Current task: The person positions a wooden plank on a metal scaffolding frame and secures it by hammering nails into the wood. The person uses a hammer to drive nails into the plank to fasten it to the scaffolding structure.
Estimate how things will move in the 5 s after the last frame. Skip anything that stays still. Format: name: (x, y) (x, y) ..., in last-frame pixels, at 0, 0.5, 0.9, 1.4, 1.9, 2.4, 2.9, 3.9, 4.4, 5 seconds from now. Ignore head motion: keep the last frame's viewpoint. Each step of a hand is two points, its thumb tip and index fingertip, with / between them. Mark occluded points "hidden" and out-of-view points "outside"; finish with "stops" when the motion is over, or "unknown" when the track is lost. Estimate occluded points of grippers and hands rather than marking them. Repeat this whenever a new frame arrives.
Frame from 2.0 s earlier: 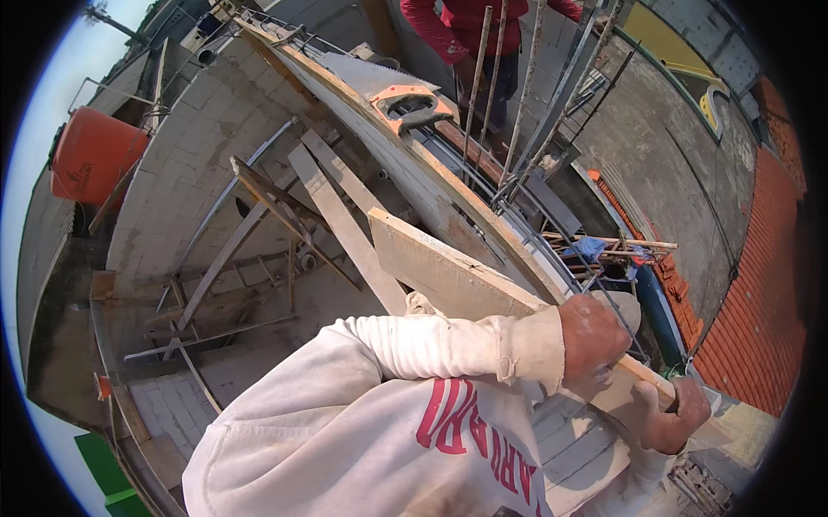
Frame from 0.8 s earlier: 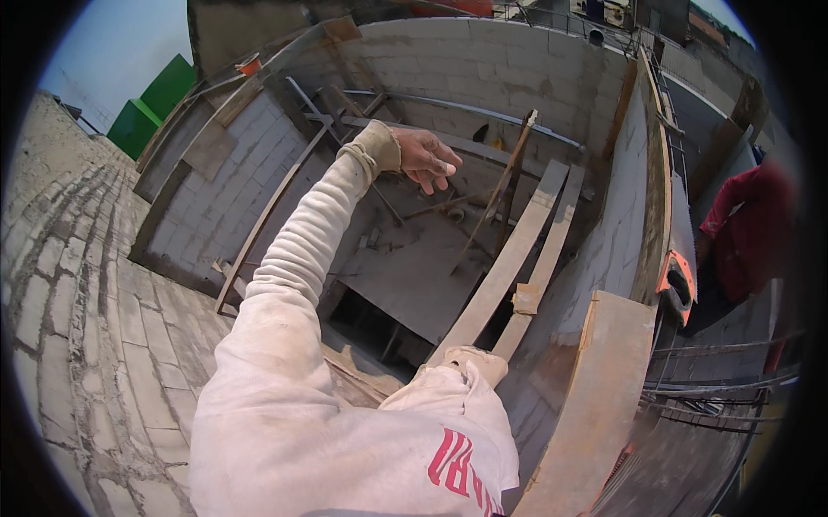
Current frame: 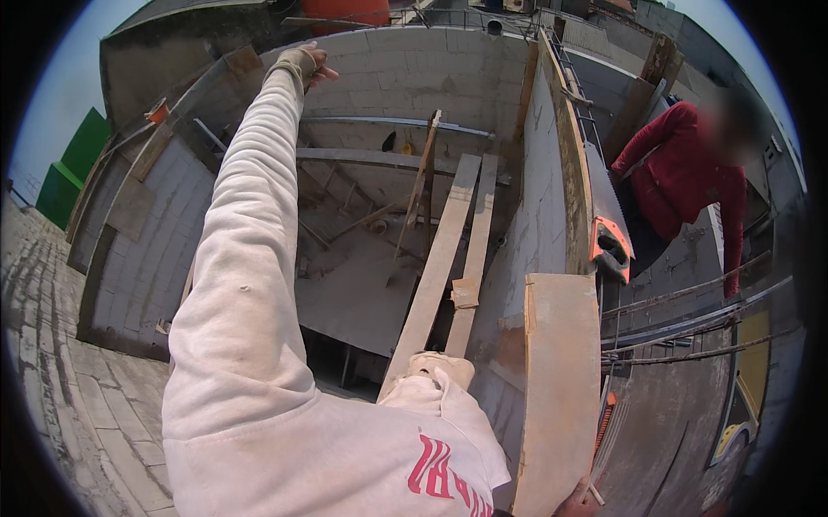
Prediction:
short wide wooden plank: (560, 414) (559, 424) (556, 481) outside outside outside (567, 514) (561, 509) (571, 486) outside
left hand: (325, 58)/(312, 46) (571, 305)/(559, 290) (556, 433)/(580, 413) (626, 510)/(637, 471) outside (623, 485)/(640, 472) (599, 468)/(613, 458) (572, 479)/(583, 469) (571, 485)/(580, 479) (574, 467)/(587, 459)
right hand: (586, 473)/(572, 498) (587, 481)/(580, 504) (572, 513)/outside unknown

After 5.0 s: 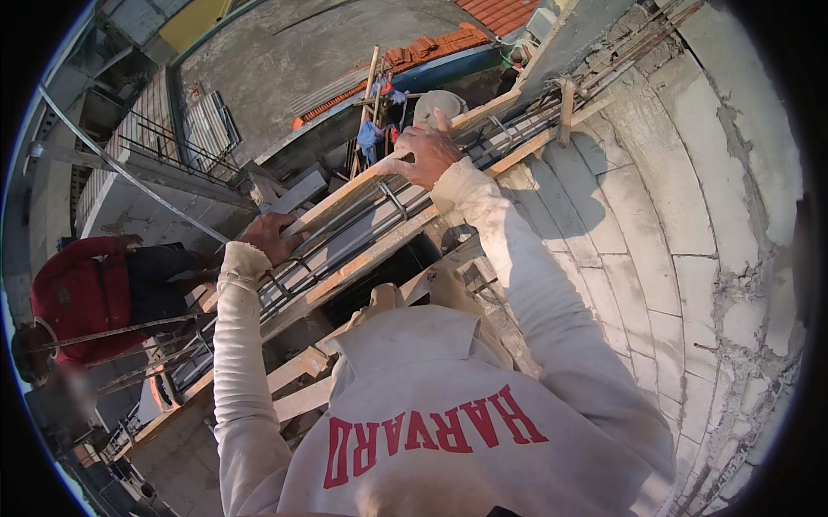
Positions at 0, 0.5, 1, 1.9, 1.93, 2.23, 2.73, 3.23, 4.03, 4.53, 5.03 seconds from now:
short wide wooden plank: (362, 185) (359, 185) (345, 197) (348, 195) (351, 193) (360, 187) (360, 186) (331, 207) (309, 228) (315, 224) (322, 224)
claw hammer with wooden handle: (567, 109) (567, 109) (556, 87) (437, 149) (421, 153) (384, 162) (384, 153) (394, 150) (390, 145) (405, 138) (409, 137)
left hand: (301, 237)/(289, 222) (333, 219)/(312, 225) (333, 216)/(310, 231) (345, 211)/(319, 214) (345, 210)/(320, 214) (341, 210)/(315, 217) (342, 210)/(315, 215) (339, 258)/(345, 261) (379, 323)/(380, 327) (382, 309)/(382, 311) (384, 305)/(386, 309)
right hand: (380, 166)/(400, 151) (371, 174)/(393, 157) (539, 95)/(564, 89) (455, 164)/(458, 153) (442, 170)/(439, 154) (392, 177)/(392, 153) (386, 175)/(405, 160) (402, 166)/(409, 149) (407, 156)/(407, 147) (419, 155)/(419, 142) (425, 151)/(426, 140)

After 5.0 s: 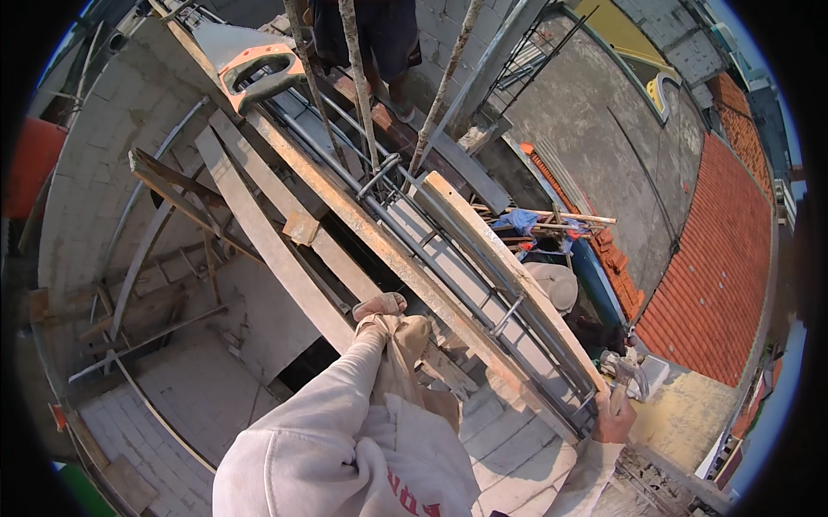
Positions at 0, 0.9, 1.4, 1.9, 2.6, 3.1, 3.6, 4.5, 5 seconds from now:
short wide wooden plank: (511, 278) (537, 317) (549, 332) (559, 350) (562, 356) (581, 380) (582, 383) (588, 388) (588, 388)
claw hammer with wooden handle: (618, 388) (608, 372) (602, 370) (606, 377) (602, 379) (619, 406) (619, 399) (648, 401) (640, 398)
metal nail: hidden hidden (433, 354) (539, 370) (602, 374) hidden hidden (607, 389) (604, 391)
left hand: (398, 321)/(391, 322) (382, 301)/(380, 302) (407, 356)/(400, 352) (614, 330)/(607, 325) (595, 379)/(588, 379) (586, 381)/(586, 379) (595, 389)/(591, 389) stops
right hand: (601, 395)/(607, 389) (591, 385)/(599, 381) (585, 381)/(597, 379) (590, 387)/(598, 385) (591, 392)/(594, 390) (607, 416)/(617, 407) (609, 411)/(620, 405) (645, 416)/(647, 419) (642, 410)/(644, 415)

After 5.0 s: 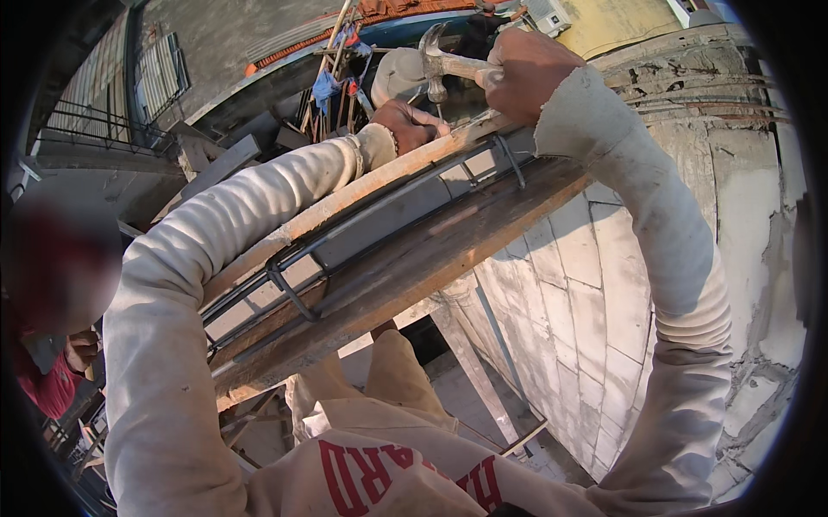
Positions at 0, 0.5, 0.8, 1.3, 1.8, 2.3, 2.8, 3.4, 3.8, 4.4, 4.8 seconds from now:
short wide wooden plank: (375, 181) (375, 181) (375, 181) (402, 159) (408, 165) (424, 161) (428, 157) (433, 151) stops
claw hammer with wooden handle: (459, 66) (461, 70) (466, 76) (575, 40) (540, 61) (472, 75) (466, 7) (471, 15) (492, 6) (471, 9) (470, 74)
left hand: (441, 131)/(443, 129) (443, 132)/(440, 134) (446, 131)/(414, 151) (415, 209)/(384, 166) (382, 212)/(382, 172) (383, 220)/(393, 178) (385, 211)/(386, 181) (388, 206)/(389, 178) stops
right hand: (486, 68)/(506, 64) (489, 77)/(508, 74) (487, 82)/(506, 72) (594, 91)/(583, 87) (568, 109)/(561, 89) (495, 74)/(507, 67) (493, 50)/(506, 40) (489, 44)/(515, 50) (494, 64)/(516, 62) (490, 55)/(512, 43) (496, 81)/(519, 70)

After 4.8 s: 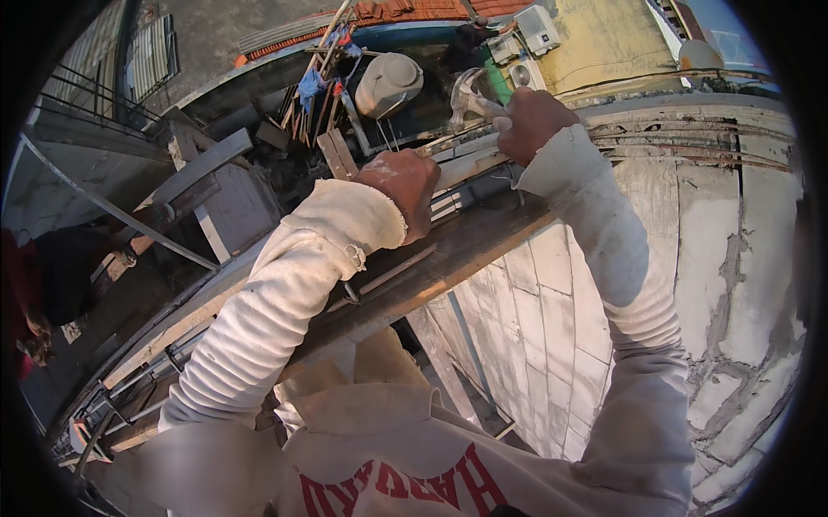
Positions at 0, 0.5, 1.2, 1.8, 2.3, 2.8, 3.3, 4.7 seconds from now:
short wide wooden plank: (450, 171) (461, 174) (469, 178) (469, 177) (465, 176) (341, 203) (236, 242) (267, 190)
claw hammer with wooden handle: (486, 109) (488, 52) (476, 127) (470, 126) (473, 118) (442, 136) (474, 107) (340, 231)
left hand: (409, 215)/(415, 193) (418, 211)/(424, 195) (426, 210)/(427, 199) (421, 211)/(424, 198) (418, 213)/(424, 193) (400, 188)/(405, 172) (386, 241)/(352, 207) (210, 304)/(185, 277)
right hand: (508, 118)/(526, 110) (510, 89)/(526, 92) (498, 118)/(514, 118) (489, 116)/(507, 109) (493, 118)/(512, 104) (448, 172)/(475, 159) (460, 142)/(483, 135) (316, 269)/(341, 264)

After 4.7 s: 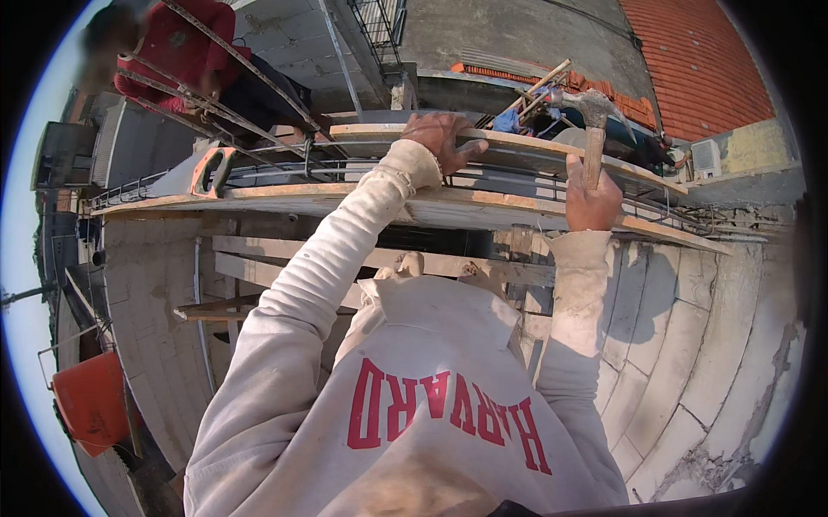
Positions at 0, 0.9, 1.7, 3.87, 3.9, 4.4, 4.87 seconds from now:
claw hammer with wooden handle: (594, 149) (498, 142) (521, 152) (477, 163) (477, 161) (477, 154) (513, 171)
left hand: (484, 145)/(460, 130) (420, 136)/(403, 117) (384, 287)/(375, 288) (374, 273)/(368, 272) (374, 272)/(368, 271) (377, 264)/(374, 260) (397, 272)/(395, 269)
right hand: (574, 158)/(578, 172) (507, 175)/(518, 170) (519, 168)/(536, 164) (498, 192)/(508, 184) (498, 192)/(507, 185) (502, 189)/(510, 184) (521, 197)/(524, 183)

